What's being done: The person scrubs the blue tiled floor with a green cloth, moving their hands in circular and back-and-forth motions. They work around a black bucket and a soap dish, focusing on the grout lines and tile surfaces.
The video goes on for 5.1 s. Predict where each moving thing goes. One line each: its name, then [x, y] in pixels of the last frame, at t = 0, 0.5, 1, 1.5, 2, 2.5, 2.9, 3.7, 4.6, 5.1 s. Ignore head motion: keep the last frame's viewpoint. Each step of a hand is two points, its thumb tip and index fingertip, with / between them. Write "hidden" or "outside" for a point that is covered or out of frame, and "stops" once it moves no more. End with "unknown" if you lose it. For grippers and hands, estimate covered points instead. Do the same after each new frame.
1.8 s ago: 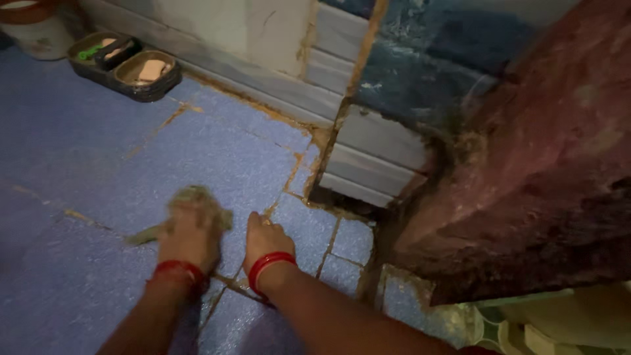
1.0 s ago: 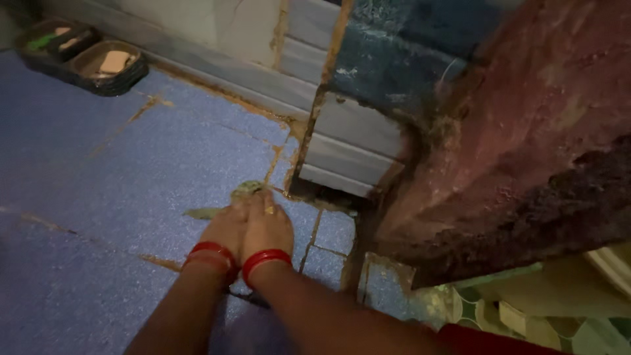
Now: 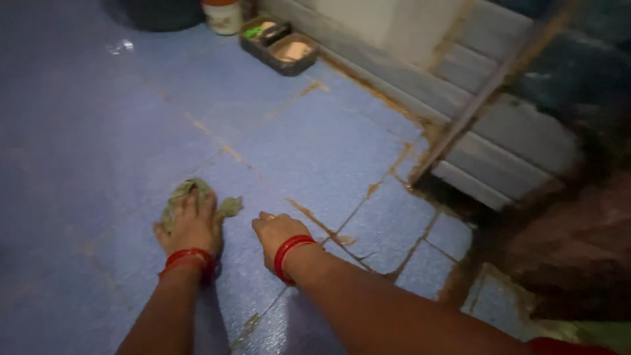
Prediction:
green cloth: [191, 197] [143, 232] [155, 186] outside [152, 204] [135, 204] [128, 210] [93, 223] [170, 227] [162, 241]
left hand: [219, 216]/[210, 194] [180, 237]/[158, 226] [177, 212]/[170, 190] [58, 300]/[27, 296] [175, 228]/[174, 203] [172, 225]/[171, 205] [164, 236]/[158, 215] [132, 240]/[124, 218] [184, 251]/[172, 236] [115, 225]/[118, 226]
right hand: [276, 249]/[262, 229] [249, 286]/[237, 226] [220, 299]/[225, 224] [219, 301]/[217, 224] [220, 299]/[215, 222] [218, 300]/[211, 224] [219, 299]/[211, 222] [231, 295]/[206, 225] [225, 296]/[199, 225] [224, 296]/[198, 227]

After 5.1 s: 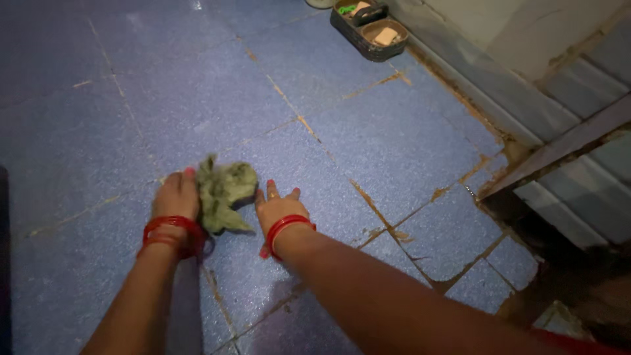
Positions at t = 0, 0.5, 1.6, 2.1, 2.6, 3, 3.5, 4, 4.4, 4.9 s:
green cloth: [223, 193] [185, 181] [224, 191] [226, 186] [224, 185] [225, 196] [90, 263] [149, 223] [223, 213] [95, 282]
left hand: [188, 167]/[188, 169] [188, 200]/[180, 171] [248, 230]/[236, 186] [260, 225]/[238, 181] [260, 225]/[235, 178] [246, 240]/[233, 199] [154, 258]/[94, 246] [176, 255]/[154, 223] [215, 259]/[225, 212] [142, 281]/[114, 256]
right hand: [272, 260]/[260, 189] [269, 260]/[260, 189] [253, 227]/[248, 188] [244, 222]/[235, 187] [238, 217]/[236, 182] [247, 209]/[245, 195] [255, 214]/[248, 197] [262, 217]/[248, 199] [255, 212]/[247, 195] [258, 217]/[247, 192]

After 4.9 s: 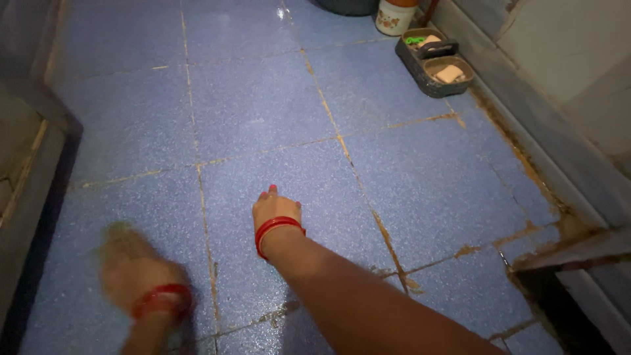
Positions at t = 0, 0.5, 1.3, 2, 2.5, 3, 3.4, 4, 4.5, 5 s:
green cloth: [118, 239] [145, 209] [122, 250] [95, 296] [145, 238] [186, 208] [238, 194] [223, 181] [273, 181] [283, 175]
left hand: [156, 249]/[140, 221] [166, 233]/[147, 200] [47, 349]/outside [112, 329]/[102, 287] [150, 272]/[156, 230] [190, 244]/[200, 204] [230, 225]/[245, 190] [231, 224]/[244, 183] [263, 219]/[283, 183] [271, 210]/[292, 178]
right hand: [273, 220]/[270, 194] [271, 235]/[266, 197] [169, 327]/[169, 247] [190, 315]/[185, 248] [203, 302]/[208, 234] [244, 274]/[246, 215] [256, 260]/[268, 211] [279, 259]/[287, 199] [283, 256]/[300, 196] [283, 257]/[303, 200]

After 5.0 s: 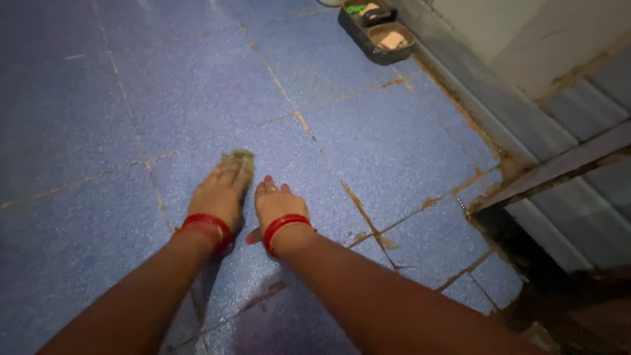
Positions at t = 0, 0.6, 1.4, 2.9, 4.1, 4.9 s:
green cloth: [239, 161] [249, 163] [280, 211] [216, 229] [184, 113] [249, 3]
left hand: [233, 198]/[249, 162] [234, 203]/[257, 165] [250, 241]/[294, 214] [198, 265]/[231, 241] [177, 66]/[178, 90] [267, 0]/[268, 5]
right hand: [255, 244]/[265, 183] [255, 240]/[268, 189] [302, 227]/[302, 205] [235, 252]/[231, 218] [190, 107]/[192, 65] [264, 26]/outside

